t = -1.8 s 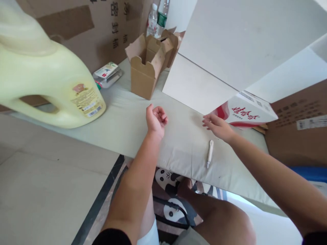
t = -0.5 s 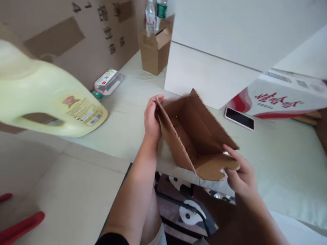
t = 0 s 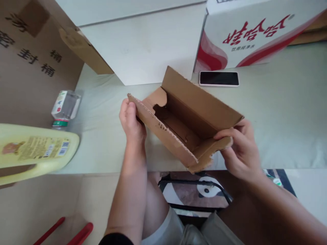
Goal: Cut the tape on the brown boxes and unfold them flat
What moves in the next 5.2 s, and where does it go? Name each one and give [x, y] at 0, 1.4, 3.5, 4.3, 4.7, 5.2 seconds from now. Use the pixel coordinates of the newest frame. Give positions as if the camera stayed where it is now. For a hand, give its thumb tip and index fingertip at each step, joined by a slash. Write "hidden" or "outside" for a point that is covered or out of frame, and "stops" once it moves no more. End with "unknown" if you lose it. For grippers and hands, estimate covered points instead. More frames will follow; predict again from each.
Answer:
small brown cardboard box with taped bottom: [181, 121] [182, 131] [203, 127] [188, 162] [184, 162] [169, 158]
left hand: [131, 100]/[141, 108] [151, 111]/[155, 106] [167, 121]/[171, 131] [143, 113]/[158, 111] [146, 111]/[155, 112] [151, 116]/[149, 110]
right hand: [222, 142]/[213, 138] [212, 147]/[200, 143] [224, 140]/[222, 107] [203, 159]/[189, 142] [201, 161]/[185, 140] [193, 162]/[182, 141]

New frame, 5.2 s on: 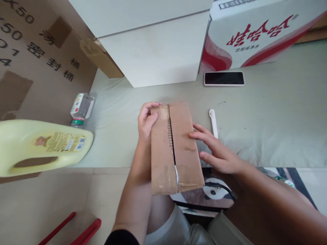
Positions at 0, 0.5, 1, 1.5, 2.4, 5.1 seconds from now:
small brown cardboard box with taped bottom: [175, 148] [183, 133] [186, 125] [184, 120] [182, 110] [192, 115]
white utility knife: [214, 123] [214, 123] [214, 123] [214, 123] [246, 102] hidden
left hand: [159, 112]/[157, 108] [151, 105]/[152, 107] [155, 111]/[156, 106] [166, 120]/[174, 114] [182, 118]/[186, 110] [190, 126]/[196, 117]
right hand: [197, 155]/[187, 135] [220, 160]/[200, 126] [213, 132]/[207, 121] [216, 124]/[211, 125] [237, 109]/[239, 103] unknown

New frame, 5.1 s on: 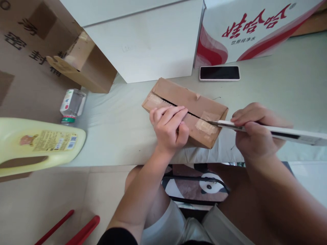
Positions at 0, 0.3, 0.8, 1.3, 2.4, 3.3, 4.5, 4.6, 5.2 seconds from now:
small brown cardboard box with taped bottom: [185, 112] [185, 112] [185, 112] [185, 112] [185, 112] [184, 112] [184, 114] [184, 114] [173, 119]
white utility knife: hidden [271, 131] [269, 123] [270, 120] [275, 118] [278, 111] hidden hidden [234, 124]
left hand: [182, 122]/[189, 113] [182, 122]/[190, 113] [182, 122]/[190, 113] [183, 122]/[191, 112] [182, 123]/[188, 116] [182, 123]/[187, 116] [180, 125]/[186, 117] [179, 126]/[185, 118] [162, 133]/[171, 122]

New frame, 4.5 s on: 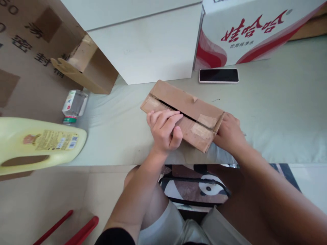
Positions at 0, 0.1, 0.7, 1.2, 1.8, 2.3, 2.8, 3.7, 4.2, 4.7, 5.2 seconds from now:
small brown cardboard box with taped bottom: [183, 116] [183, 116] [173, 120] [167, 113] [172, 108] [172, 106] [175, 104] stops
left hand: [178, 126]/[184, 119] [178, 127]/[184, 119] [161, 134]/[170, 124] [142, 129]/[143, 119] [146, 123]/[144, 114] [139, 123]/[141, 114] [150, 114]/[149, 114] [155, 114]/[152, 113] stops
right hand: [209, 128]/[206, 125] [209, 128]/[206, 127] [206, 130]/[201, 128] [201, 128]/[201, 119] [197, 126]/[201, 115] [197, 126]/[202, 116] [197, 128]/[201, 117] stops

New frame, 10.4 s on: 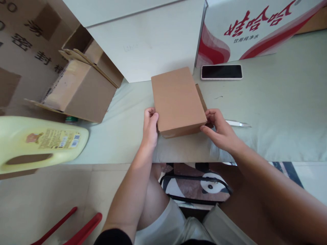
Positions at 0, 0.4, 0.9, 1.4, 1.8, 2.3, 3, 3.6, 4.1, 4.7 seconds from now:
small brown cardboard box with taped bottom: [179, 101] [179, 102] [180, 101] [184, 97] [184, 97] [183, 87] [178, 96] [169, 93] [173, 95] [173, 95]
left hand: [156, 112]/[155, 114] [156, 112]/[155, 113] [156, 111]/[156, 113] [161, 115]/[163, 103] [162, 115]/[166, 109] [163, 119]/[161, 106] [157, 115]/[154, 105] [156, 113]/[139, 106] [146, 107]/[143, 105] [136, 100]/[134, 91]
right hand: [200, 127]/[203, 118] [200, 127]/[204, 118] [200, 126]/[204, 115] [201, 124]/[207, 112] [202, 123]/[207, 111] [203, 124]/[206, 110] [204, 120]/[203, 110] [205, 120]/[204, 112] [203, 121]/[202, 114] [201, 123]/[201, 114]

